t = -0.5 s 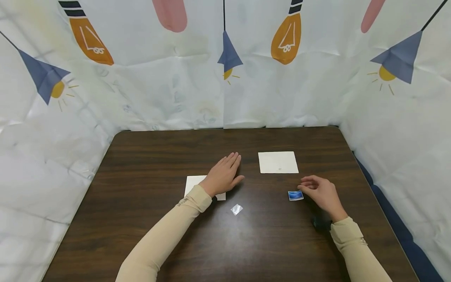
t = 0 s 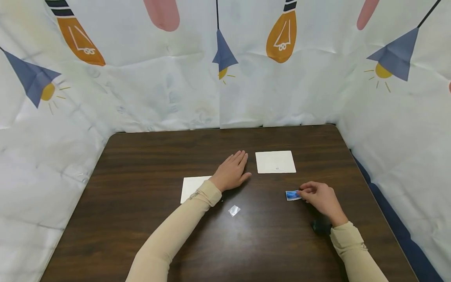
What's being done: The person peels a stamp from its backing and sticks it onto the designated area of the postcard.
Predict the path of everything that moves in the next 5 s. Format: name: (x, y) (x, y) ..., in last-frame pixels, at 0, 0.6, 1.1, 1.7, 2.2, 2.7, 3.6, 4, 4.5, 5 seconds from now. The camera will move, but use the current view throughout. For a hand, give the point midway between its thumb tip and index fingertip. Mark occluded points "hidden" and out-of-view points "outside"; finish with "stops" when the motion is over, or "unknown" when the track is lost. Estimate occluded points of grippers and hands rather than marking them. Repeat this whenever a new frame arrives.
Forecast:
blue postage stamp: (293, 195) (293, 194) (292, 195) (294, 192) (292, 188) (290, 183) (285, 178) (281, 181) (279, 182) (277, 182)
right hand: (294, 193) (293, 196) (293, 196) (294, 191) (292, 189) (290, 184) (286, 179) (281, 183) stops

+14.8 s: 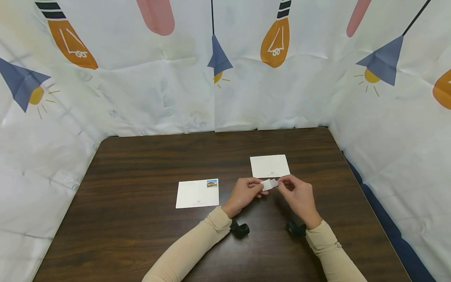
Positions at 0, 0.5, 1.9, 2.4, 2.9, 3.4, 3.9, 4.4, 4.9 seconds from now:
white stamp backing paper: (274, 183) (279, 181) (278, 202) stops
right hand: (274, 184) (280, 182) (280, 200) (280, 202) (284, 203) (282, 197) (277, 195) (272, 193) (270, 192)

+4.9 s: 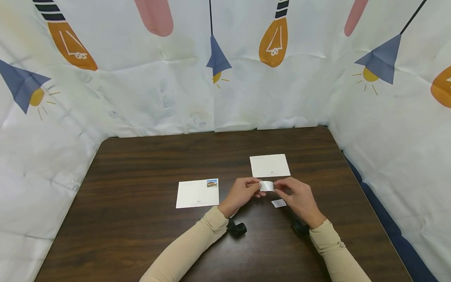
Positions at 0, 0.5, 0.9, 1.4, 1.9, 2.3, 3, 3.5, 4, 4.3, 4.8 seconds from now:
blue postage stamp: (266, 186) (266, 186) (267, 185) (271, 179) (275, 172) (278, 166) (279, 161) stops
left hand: (258, 186) (256, 186) (258, 187) (258, 185) (256, 178) (254, 171) (255, 173) (253, 170) stops
right hand: (269, 191) (268, 191) (269, 189) (273, 182) (277, 174) (280, 167) (279, 161) stops

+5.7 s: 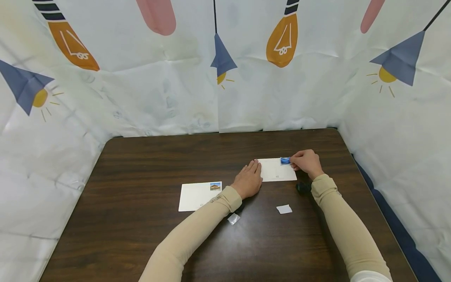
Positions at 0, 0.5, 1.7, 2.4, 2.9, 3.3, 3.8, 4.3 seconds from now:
right hand: (286, 161) (286, 161) (284, 157) (275, 167) (271, 173) unknown

